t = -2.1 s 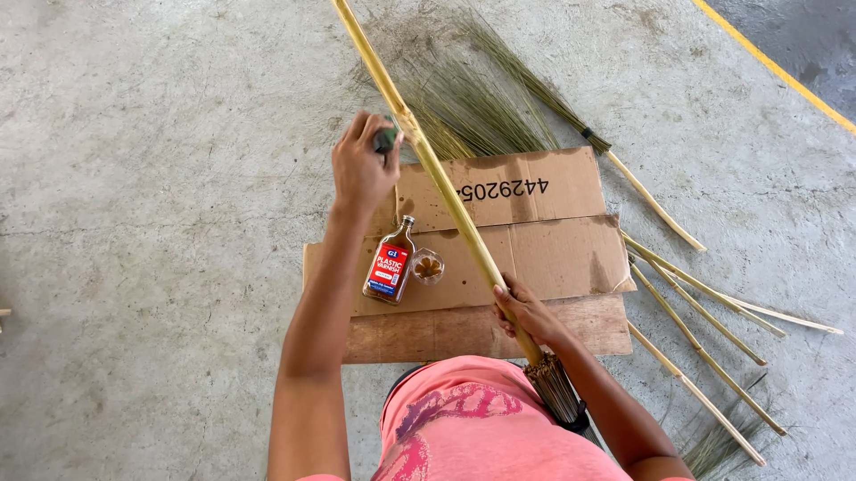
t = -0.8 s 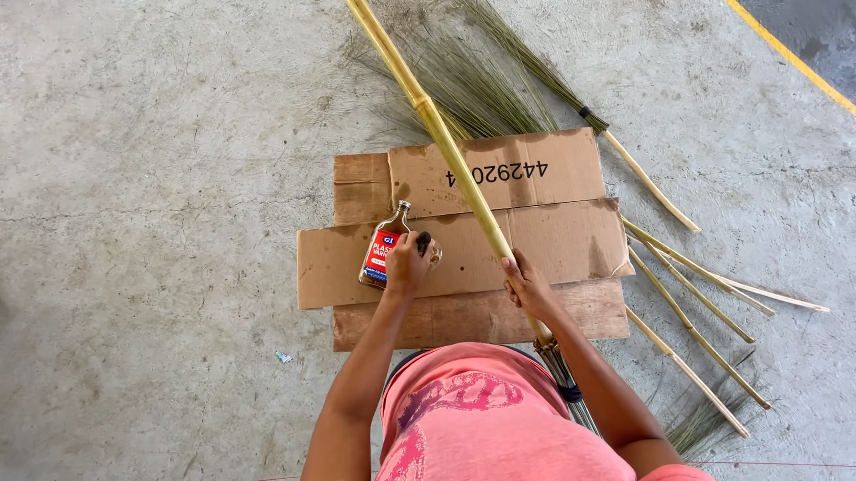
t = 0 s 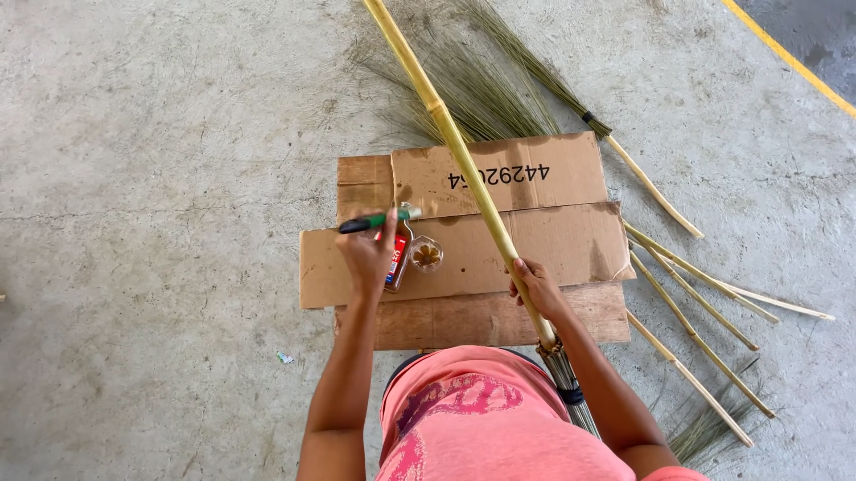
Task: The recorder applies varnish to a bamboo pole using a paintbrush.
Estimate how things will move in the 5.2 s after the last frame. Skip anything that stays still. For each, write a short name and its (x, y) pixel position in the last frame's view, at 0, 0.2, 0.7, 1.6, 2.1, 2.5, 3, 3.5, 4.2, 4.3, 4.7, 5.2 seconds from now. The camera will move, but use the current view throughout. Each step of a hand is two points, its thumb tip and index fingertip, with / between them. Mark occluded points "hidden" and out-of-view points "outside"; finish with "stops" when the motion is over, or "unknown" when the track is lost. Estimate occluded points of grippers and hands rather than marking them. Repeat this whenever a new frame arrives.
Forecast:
broom with long bamboo handle: (479, 188) (478, 190) (469, 188) (475, 186) (483, 183) (477, 188) (476, 190) (482, 191) (488, 187) (486, 188) (475, 193) (454, 197)
green and black paintbrush: (384, 219) (404, 200) (419, 167) (444, 185) (467, 200) (472, 222) (463, 211) (446, 194) (426, 161) (445, 195) (414, 113) (384, 107)
left hand: (395, 214)/(387, 220) (415, 192)/(404, 187) (428, 153)/(415, 158) (453, 171)/(443, 173) (476, 203)/(471, 195) (478, 221)/(479, 210) (472, 232)/(475, 215) (460, 199)/(450, 195) (441, 146)/(430, 149) (461, 177)/(447, 181) (438, 116)/(427, 114) (393, 97)/(387, 93)
right hand: (518, 259)/(507, 273) (521, 257)/(505, 270) (522, 260)/(510, 277) (523, 263)/(511, 279) (526, 257)/(513, 275) (520, 255)/(510, 277) (521, 254)/(510, 277) (527, 255)/(509, 276) (533, 257)/(512, 279) (531, 257)/(510, 279) (524, 261)/(507, 283) (521, 283)/(512, 302)

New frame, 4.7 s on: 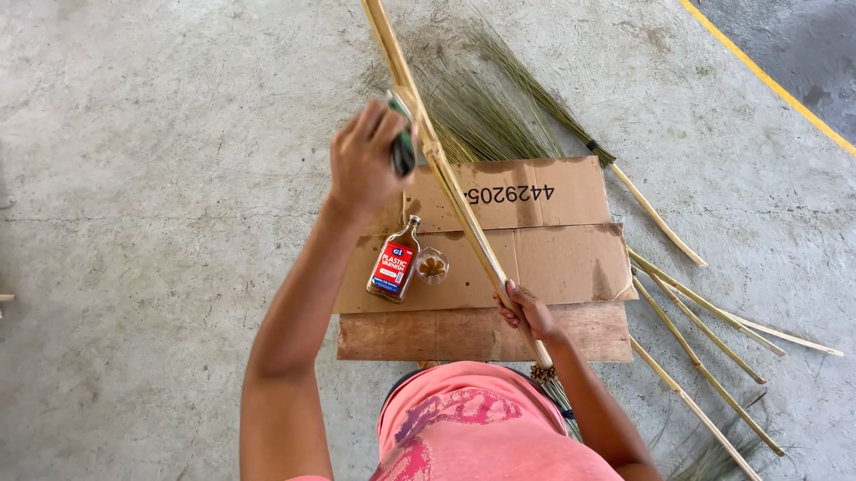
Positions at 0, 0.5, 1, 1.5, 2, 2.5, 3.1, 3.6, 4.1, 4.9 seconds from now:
broom with long bamboo handle: (465, 214) (445, 217) (434, 227) (425, 228) (435, 225) (441, 228) (437, 231) (466, 219) (462, 229) (439, 229)
green and black paintbrush: (401, 136) (374, 131) (370, 135) (306, 97) (358, 175) (368, 173) (358, 150) (403, 189) (423, 212) (312, 117)
left hand: (424, 139)/(413, 137) (383, 123)/(378, 119) (372, 127)/(366, 128) (307, 89)/(303, 92) (365, 173)/(365, 168) (382, 166)/(377, 166) (368, 137)/(362, 146) (415, 177)/(409, 184) (442, 207)/(435, 210) (327, 98)/(320, 105)
right hand: (514, 279)/(499, 301) (512, 301)/(503, 320) (512, 310)/(509, 330) (511, 316)/(511, 335) (513, 314)/(510, 334) (516, 315)/(510, 335) (511, 323)/(510, 340) (523, 313)/(512, 328) (521, 310)/(509, 327) (508, 320)/(502, 330)

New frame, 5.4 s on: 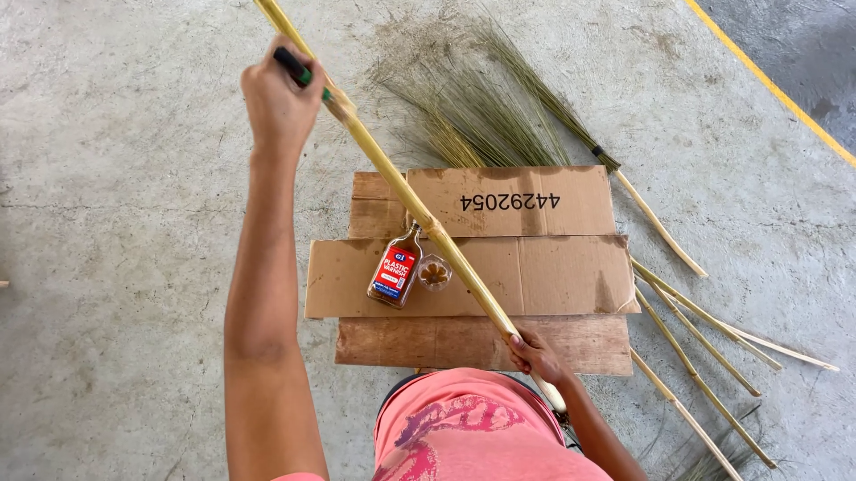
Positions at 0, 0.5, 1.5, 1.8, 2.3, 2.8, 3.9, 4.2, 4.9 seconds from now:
broom with long bamboo handle: (439, 237) (445, 239) (467, 238) (474, 232) (471, 231) (470, 233) (507, 242) (511, 238) (503, 237)
green and black paintbrush: (309, 81) (328, 160) (417, 276) (376, 226) (396, 209) (401, 206) (376, 297) (371, 296) (390, 243)
small clear varnish cup: (433, 273) (433, 273) (433, 273) (433, 273) (433, 273) (433, 273) (421, 312) (418, 310) (437, 255)
left hand: (313, 63)/(307, 69) (342, 142)/(333, 153) (428, 264)/(417, 272) (387, 217)/(382, 220) (410, 193)/(401, 200) (414, 188)/(404, 194) (412, 306)/(401, 298) (405, 304)/(398, 302) (421, 249)/(414, 250)
right hand: (512, 334)/(505, 343) (514, 330)/(508, 345) (520, 321)/(509, 333) (526, 319)/(515, 331) (526, 320)/(515, 334) (528, 322)/(514, 335) (543, 324)/(525, 336) stops

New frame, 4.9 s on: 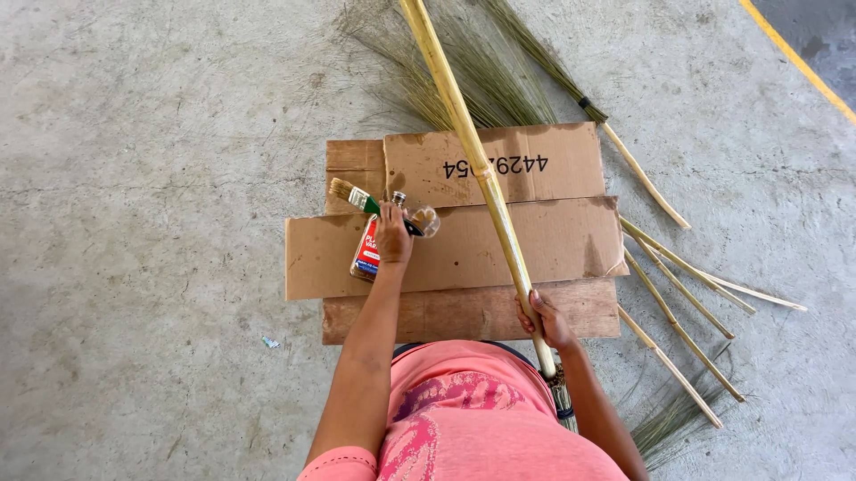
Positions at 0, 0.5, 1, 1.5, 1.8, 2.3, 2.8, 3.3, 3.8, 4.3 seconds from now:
broom with long bamboo handle: (494, 198) (519, 200) (492, 199) (477, 204) (493, 204) (511, 199) (497, 191) (492, 186) (475, 187) (459, 186)
green and black paintbrush: (373, 207) (373, 196) (395, 189) (416, 201) (409, 201) (405, 201) (426, 119) (447, 108) (392, 49) outside
small clear varnish cup: (424, 222) (419, 208) (438, 212) stops
left hand: (407, 213)/(400, 213) (409, 199)/(396, 198) (406, 184)/(401, 177) (430, 204)/(419, 196) (426, 205)/(415, 199) (412, 204)/(403, 192) (439, 119)/(423, 111) (461, 100)/(448, 93) (416, 50)/(398, 47) outside

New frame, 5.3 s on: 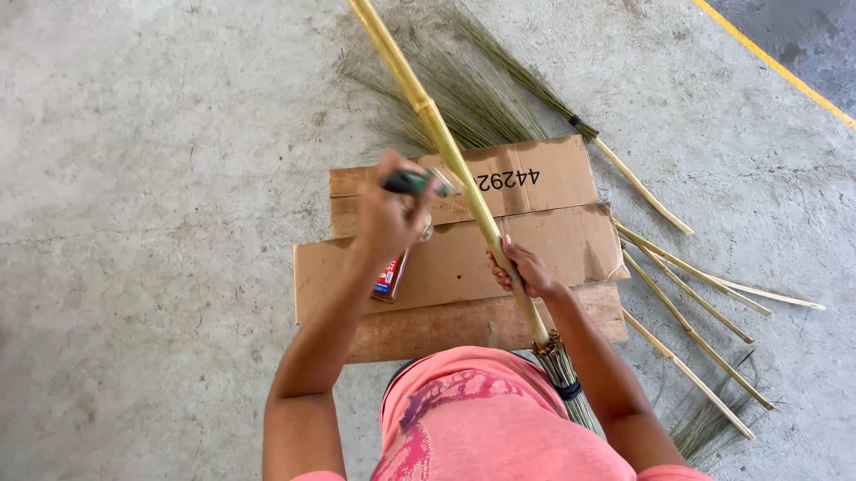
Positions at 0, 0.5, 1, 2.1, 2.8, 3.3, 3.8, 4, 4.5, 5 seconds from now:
broom with long bamboo handle: (476, 200) (479, 207) (493, 186) (502, 222) (481, 217) stops
green and black paintbrush: (420, 183) (461, 226) (375, 188) (405, 225) (407, 160) (433, 162) (462, 146) (435, 128) (453, 156) (455, 175)
left hand: (429, 173)/(414, 171) (469, 218)/(456, 212) (394, 185)/(382, 189) (414, 220)/(399, 219) (407, 151)/(400, 152) (439, 150)/(424, 148) (474, 146)/(454, 136) (457, 131)/(440, 125) (464, 149)/(449, 143) (462, 165)/(444, 165)
right hand: (509, 237)/(490, 258) (505, 249)/(491, 254) (514, 243)/(501, 235) (528, 248)/(506, 261) (501, 256)/(484, 238) (506, 251)/(483, 247) (506, 247)/(480, 243) (507, 249)/(477, 244) (512, 245)/(478, 244) (490, 268)/(478, 246)

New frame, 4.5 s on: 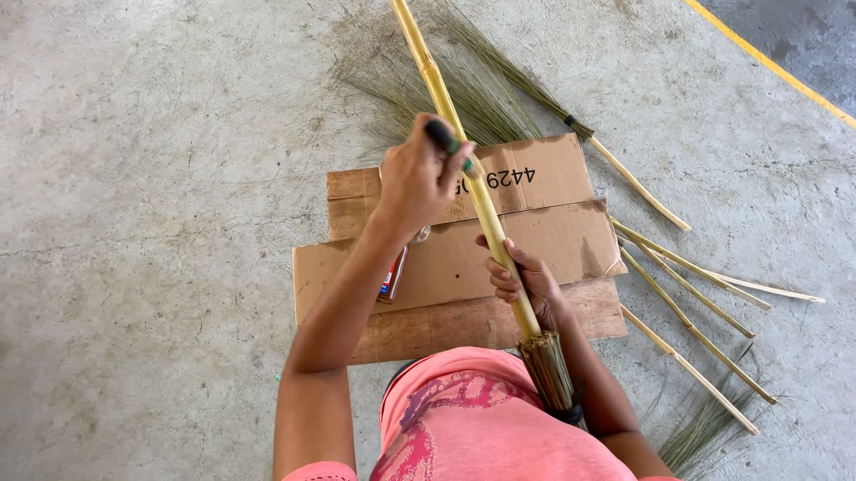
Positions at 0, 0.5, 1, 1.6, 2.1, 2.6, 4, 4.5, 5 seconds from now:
broom with long bamboo handle: (484, 207) (478, 209) (479, 205) (469, 207) (467, 210) (467, 212) (474, 206) (464, 209) (467, 211)
green and black paintbrush: (453, 148) (456, 168) (404, 153) (437, 172) (432, 189) (445, 193) (435, 186) (434, 190) (447, 204)
left hand: (465, 140)/(450, 135) (463, 157)/(445, 157) (420, 150)/(407, 147) (459, 176)/(442, 171) (453, 187)/(437, 185) (456, 191)/(441, 185) (451, 189)/(441, 186) (453, 186)/(440, 186) (456, 198)/(441, 191)
right hand: (513, 239)/(480, 238) (491, 261)/(479, 241) (510, 262)/(483, 249) (502, 258)/(476, 254) (488, 265)/(472, 253) (497, 252)/(472, 252) (511, 246)/(480, 258) (501, 261)/(476, 260) (497, 266)/(478, 258)

